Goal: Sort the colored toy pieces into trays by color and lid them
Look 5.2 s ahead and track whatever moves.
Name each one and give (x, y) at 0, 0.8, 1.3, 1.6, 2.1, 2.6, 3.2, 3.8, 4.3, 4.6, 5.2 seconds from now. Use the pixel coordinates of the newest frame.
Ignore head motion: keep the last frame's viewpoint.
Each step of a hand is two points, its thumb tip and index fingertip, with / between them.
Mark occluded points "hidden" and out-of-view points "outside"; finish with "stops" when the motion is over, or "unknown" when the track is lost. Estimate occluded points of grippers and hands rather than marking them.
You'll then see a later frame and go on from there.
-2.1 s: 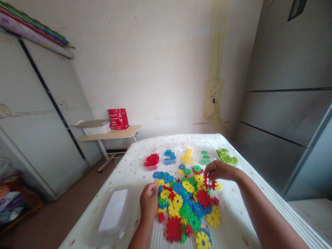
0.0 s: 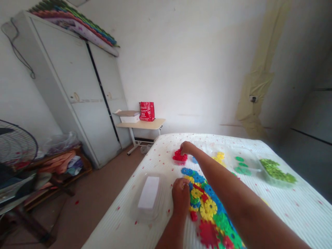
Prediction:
red square frame piece: (233, 178) (233, 178) (233, 183) (240, 191) (234, 187) (199, 156) hidden hidden hidden hidden hidden
small red connector piece: (199, 188) (199, 188) (199, 188) (199, 188) (199, 188) (199, 188) (199, 188) (199, 188) (199, 193) (197, 197) (191, 182)
left hand: (185, 185)/(189, 183) (187, 183)/(190, 182) (186, 183)/(188, 182) (186, 183)/(188, 182) (186, 184)/(189, 182) (186, 184)/(190, 182) (185, 186)/(189, 183) (193, 188)/(198, 183) (198, 197)/(204, 192) (196, 198)/(202, 197) (192, 183)/(194, 179)
right hand: (181, 153)/(181, 151) (239, 172)/(236, 172) (234, 181)/(234, 180) (241, 183)/(240, 191) (233, 183)/(239, 190) (202, 158)/(201, 156) (189, 146)/(190, 143) (250, 195)/(249, 199) (223, 178)/(215, 179) (217, 181)/(214, 182) (228, 189)/(221, 187)

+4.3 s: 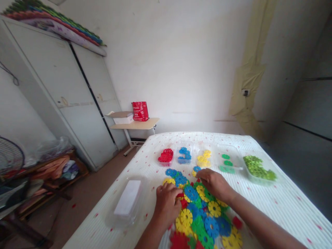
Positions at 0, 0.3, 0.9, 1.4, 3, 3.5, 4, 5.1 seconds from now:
small red connector piece: (179, 196) (177, 200) (170, 185) (166, 183) hidden hidden hidden hidden
left hand: (177, 200)/(184, 194) (175, 201)/(181, 199) (170, 187)/(173, 182) (168, 184)/(170, 178) (167, 138)/(165, 137) (164, 181)/(168, 175) unknown
right hand: (203, 179)/(195, 180) (198, 182)/(197, 183) (209, 190)/(203, 188) (195, 184)/(191, 187) unknown

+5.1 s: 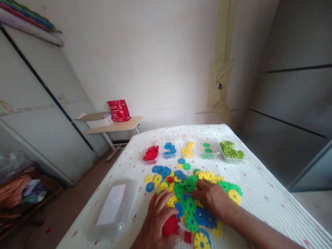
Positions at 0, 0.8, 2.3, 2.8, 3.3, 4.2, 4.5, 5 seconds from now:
red square frame piece: hidden (190, 184) (184, 193) (143, 147) hidden hidden hidden hidden
small red cube: (147, 210) (147, 210) (147, 210) (147, 210) (147, 210) (155, 210) (153, 212) (158, 201)
small red cube: (170, 180) (170, 180) (170, 180) (170, 180) (170, 180) hidden hidden (177, 198)
left hand: (177, 243)/(177, 214) (168, 207)/(171, 193) (188, 198)/(185, 196) (145, 150)/(145, 150) (144, 155)/(147, 154) (154, 220)/(156, 206) (153, 215)/(159, 210) (160, 199)/(161, 198)
right hand: (199, 194)/(199, 198) (195, 186)/(195, 193) unknown

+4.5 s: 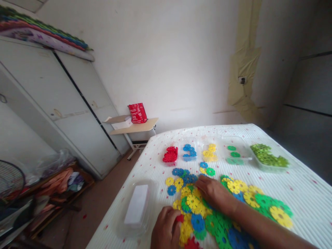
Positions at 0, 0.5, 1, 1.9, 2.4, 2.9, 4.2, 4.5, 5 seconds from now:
red toothed square plate: (191, 245) (191, 245) (191, 245) (191, 245) (191, 245) outside hidden hidden hidden
small red cube: (179, 219) (185, 209) (198, 217) hidden hidden hidden hidden hidden hidden
small red cube: hidden (207, 208) (201, 213) hidden hidden hidden hidden hidden hidden
small red cube: outside outside outside outside outside hidden (223, 204) (220, 203) (211, 199)
left hand: (178, 221)/(183, 216) (186, 206)/(186, 204) (199, 230)/(202, 210) unknown
right hand: (200, 187)/(198, 190) (211, 211)/(208, 212) (207, 213)/(203, 220) (215, 204)/(217, 215) (221, 199)/(217, 203) outside (223, 206)/(224, 209) (221, 205)/(219, 204) (223, 207)/(217, 194)

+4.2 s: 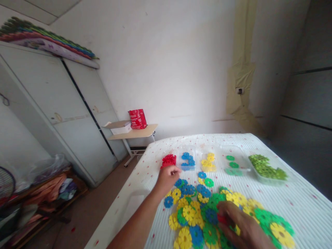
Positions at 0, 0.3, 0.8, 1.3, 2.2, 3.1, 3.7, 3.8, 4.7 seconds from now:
small red cube: (222, 219) (218, 217) (209, 213) hidden hidden hidden hidden hidden hidden
pile of mixed snowflake discs: (213, 213) (213, 213) (213, 213) (213, 213) (209, 214) (212, 223) (226, 232) (228, 235) (221, 216)
left hand: (181, 172)/(182, 172) (216, 225)/(214, 218) (208, 217)/(207, 214) (174, 157)/(171, 153) (184, 192)/(178, 180) (193, 202)/(194, 184) (212, 217)/(215, 193) (213, 220)/(218, 199) outside/(220, 218)
right hand: (221, 221)/(223, 224) (220, 220)/(218, 218) (221, 223)/(215, 208) (224, 218)/(218, 210) (229, 207)/(223, 195) (206, 200)/(201, 193) (236, 212)/(229, 210) (244, 211)/(238, 210) outside/(232, 219)

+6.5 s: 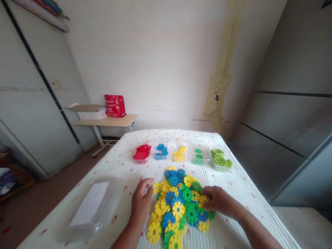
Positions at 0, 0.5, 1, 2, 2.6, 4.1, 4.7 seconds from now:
yellow snowflake disc: (204, 200) (209, 194) (196, 192) (201, 189) (186, 151) hidden hidden
blue snowflake disc: hidden hidden hidden hidden hidden (161, 179) (174, 174)
left hand: (152, 186)/(154, 181) (152, 186)/(154, 182) (153, 186)/(155, 182) (153, 187)/(155, 183) (152, 187)/(155, 184) (160, 179)/(161, 182) (172, 173)/(174, 172)
right hand: (207, 206)/(202, 200) (211, 197)/(209, 193) (201, 196)/(192, 187) (201, 189)/(204, 190) (187, 149)/(187, 149) (202, 178)/(201, 180) (202, 178)/(201, 180)

